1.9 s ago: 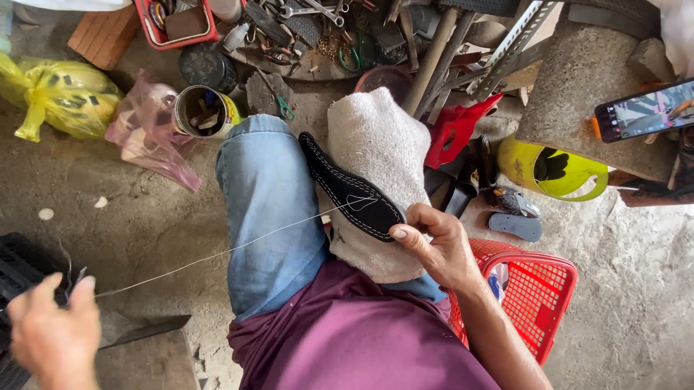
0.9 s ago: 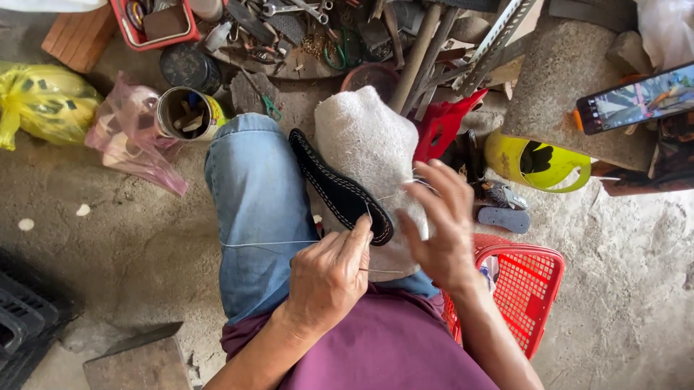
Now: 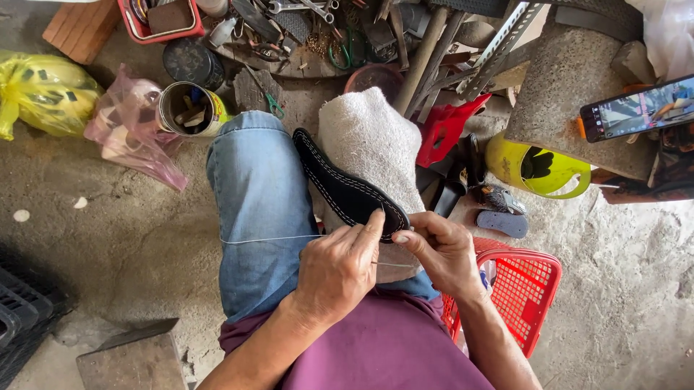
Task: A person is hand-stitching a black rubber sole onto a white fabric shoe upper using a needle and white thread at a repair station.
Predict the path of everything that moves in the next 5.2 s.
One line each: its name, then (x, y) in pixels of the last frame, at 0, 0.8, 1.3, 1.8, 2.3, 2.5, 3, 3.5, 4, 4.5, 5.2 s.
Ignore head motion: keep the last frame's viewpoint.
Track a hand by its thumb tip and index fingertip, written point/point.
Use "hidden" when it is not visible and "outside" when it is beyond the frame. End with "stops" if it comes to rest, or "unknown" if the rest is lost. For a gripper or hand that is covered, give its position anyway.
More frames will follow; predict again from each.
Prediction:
black stitched shoe sole: (347, 188) (351, 186) (354, 182) (337, 180) (335, 209) (333, 210) (333, 212) (321, 216) (334, 202) (334, 187) (338, 189)
stitching awl needle: (378, 263) (389, 199) (390, 199) (365, 195) (331, 209) (331, 209) (331, 216) (271, 237) (290, 234) (359, 218) (372, 249)
white thread: (271, 238) (290, 213) (292, 211) (329, 205) (364, 200) (355, 221) (345, 216) (292, 225) (317, 213) (251, 243) (298, 230)
left hand: (367, 236)/(379, 210) (361, 230)/(385, 199) (358, 230)/(385, 197) (332, 219)/(359, 196) (307, 218)/(321, 210) (319, 214)/(326, 215) (332, 224)/(316, 221) (303, 247)/(256, 254) (302, 241)/(291, 241) (355, 209)/(355, 200) (375, 230)/(356, 255)
right hand: (396, 237)/(403, 231) (406, 204)/(409, 216) (401, 207)/(403, 216) (363, 215)/(370, 202) (383, 202)/(389, 186) (370, 237)/(368, 233) (359, 228)/(351, 200) (378, 275)/(374, 287) (353, 231)/(374, 232) (379, 218)/(393, 235) (384, 213)/(397, 229)

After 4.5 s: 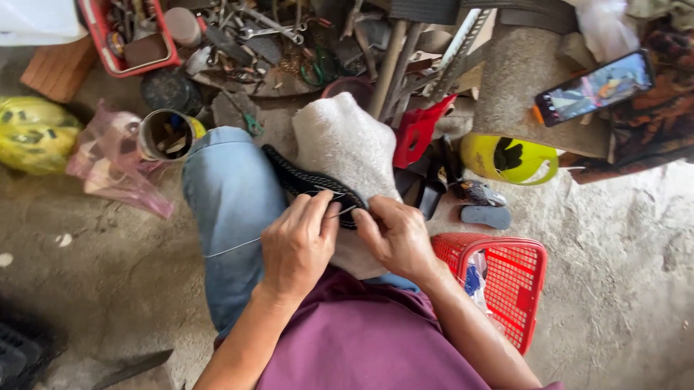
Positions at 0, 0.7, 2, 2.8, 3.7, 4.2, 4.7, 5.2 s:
black stitched shoe sole: (312, 187) (316, 190) (319, 183) (328, 187) (325, 184) (351, 148) (324, 190) (326, 192)
stitching awl needle: (338, 213) (352, 239) hidden (352, 257) (363, 259) (378, 256) (349, 253) (357, 251)
white thread: (236, 247) (279, 227) hidden (263, 242) stops
left hand: (333, 205)/(333, 196) (353, 221)/(337, 246) unknown
right hand: (358, 212)/(374, 228) (362, 207)/(377, 222) (371, 205)/(394, 221) (424, 177)/(423, 187) (378, 238)/(382, 218) (382, 230)/(410, 238) (370, 227)/(394, 229) (430, 186)/(426, 185)

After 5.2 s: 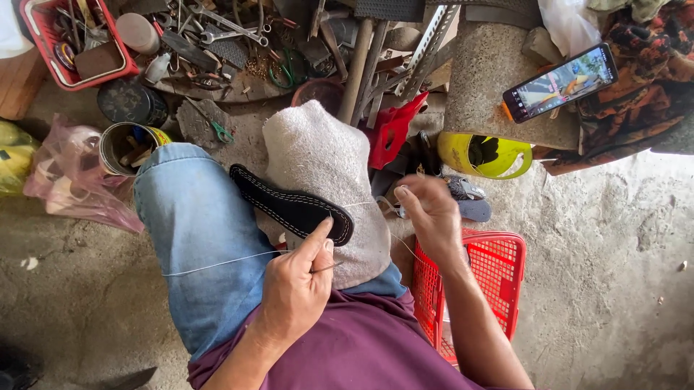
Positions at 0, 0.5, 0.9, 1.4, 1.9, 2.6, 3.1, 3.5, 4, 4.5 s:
black stitched shoe sole: (292, 209) (291, 209) (293, 208) (301, 206) (294, 205) (291, 203) (279, 200) (283, 229) (279, 230) (273, 234)
stitching awl needle: (326, 268) (321, 272) (324, 271) (262, 219) (341, 220) (326, 224) (311, 215) (281, 232) (279, 236) (260, 245)
white thread: (226, 262) (221, 265) (223, 263) (290, 227) (235, 245) (237, 247) (288, 227) (326, 213) (304, 245) (284, 239)
left hand: (325, 249)/(329, 221) (325, 250)/(331, 224) (330, 248)/(332, 221) (253, 254)/(253, 226) (312, 258)/(332, 224) (297, 264)/(319, 225) (280, 245)/(307, 213) (250, 251)/(269, 231) (273, 241)/(269, 242) (263, 254)/(234, 260)
right hand: (399, 194)/(397, 193) (358, 222)/(353, 219) (368, 231)/(359, 213) (361, 223)/(359, 225) (363, 219)/(356, 221) (344, 230)/(345, 223) (313, 230)/(323, 232) (352, 198)/(364, 184) (320, 256)/(313, 257) (303, 250)/(292, 213)

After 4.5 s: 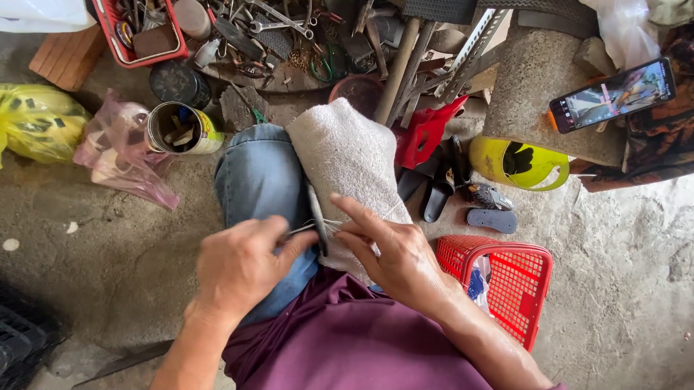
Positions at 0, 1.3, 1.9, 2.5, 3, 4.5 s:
black stitched shoe sole: (318, 219) (324, 193) (325, 192) (329, 189) (335, 191) (344, 193)
stitching awl needle: (303, 229) (295, 237) (355, 266) (316, 247) (37, 264) hidden
white thread: (327, 224) (334, 207) (276, 236) (348, 219) (217, 249) (276, 236)
left hand: (305, 238)/(276, 240) (322, 223)/(318, 216) (361, 252)/(344, 271) (332, 248)/(327, 258) (64, 269)/(46, 261) (375, 239)/(382, 214)
right hand: (346, 237)/(340, 200) (364, 219)/(381, 232) (368, 216)/(386, 230) (368, 217)/(404, 231) (376, 220)/(409, 235) (401, 236)/(395, 202)

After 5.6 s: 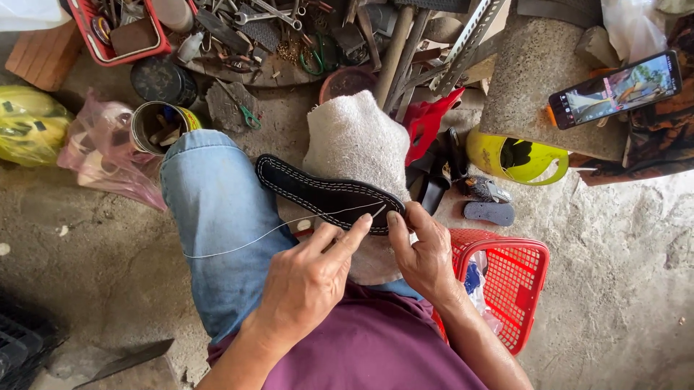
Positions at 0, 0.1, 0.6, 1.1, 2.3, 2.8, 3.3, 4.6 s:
black stitched shoe sole: (329, 197) (328, 197) (327, 196) (312, 190) (299, 220) (289, 220) (291, 226) (325, 200)
stitching awl needle: (376, 212) (377, 212) (376, 214) (338, 203) (299, 220) (201, 250) (219, 264) (326, 253)
white thread: (267, 233) (267, 233) (265, 232) (319, 203) (315, 215) (246, 233) (266, 232) (243, 255)
left hand: (344, 250)/(368, 216) (342, 249)/(370, 215) (341, 251)/(368, 215) (309, 238)/(334, 205) (298, 231)/(289, 229) (249, 253)/(197, 269) (249, 250)/(246, 264) (343, 252)/(336, 257)
right hand: (393, 216)/(409, 236) (393, 216)/(408, 237) (382, 225)/(400, 238) (343, 215)/(352, 210) (335, 227)/(323, 216) (325, 245)/(320, 222) (310, 284)/(323, 258) (380, 230)/(393, 247)

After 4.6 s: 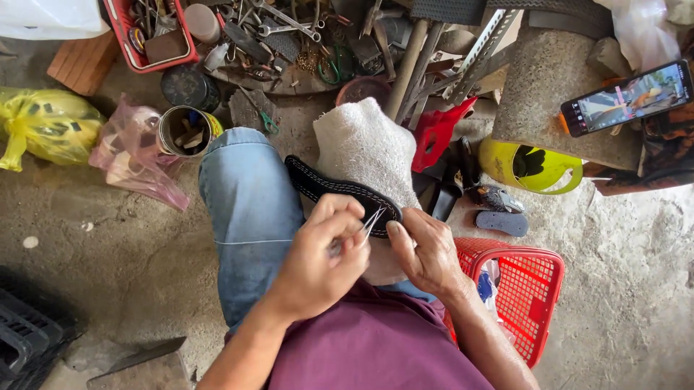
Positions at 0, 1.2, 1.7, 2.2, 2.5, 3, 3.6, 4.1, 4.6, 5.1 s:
black stitched shoe sole: (342, 196) (347, 195) (347, 193) (344, 195) (358, 200) (349, 195) (351, 196) (333, 184) (335, 188) (329, 204)
stitching awl needle: (343, 243) (383, 261) (379, 255) (383, 246) (346, 198) (405, 194) (405, 196) (354, 189) (340, 198) (326, 206)
white thread: (266, 242) (272, 245) (272, 244) (271, 247) (273, 215) (292, 211) (292, 212) (329, 183) (335, 194) (343, 206)
left hand: (359, 243)/(352, 247) (382, 234)/(392, 213) (385, 229)/(393, 209) (385, 222)/(400, 207) (339, 222)/(344, 196) (371, 232)/(400, 197) (374, 232)/(399, 198) (325, 225)/(351, 191) (324, 217)/(349, 190) (316, 214)/(317, 202)
right hand: (395, 225)/(406, 243) (409, 220)/(414, 225) (487, 203)/(475, 203) (401, 228)/(400, 221) (429, 205)/(428, 210) (417, 201)/(410, 207) (415, 205)/(418, 218) (360, 201)/(365, 196) (358, 207)/(364, 195) (351, 220)/(352, 213)

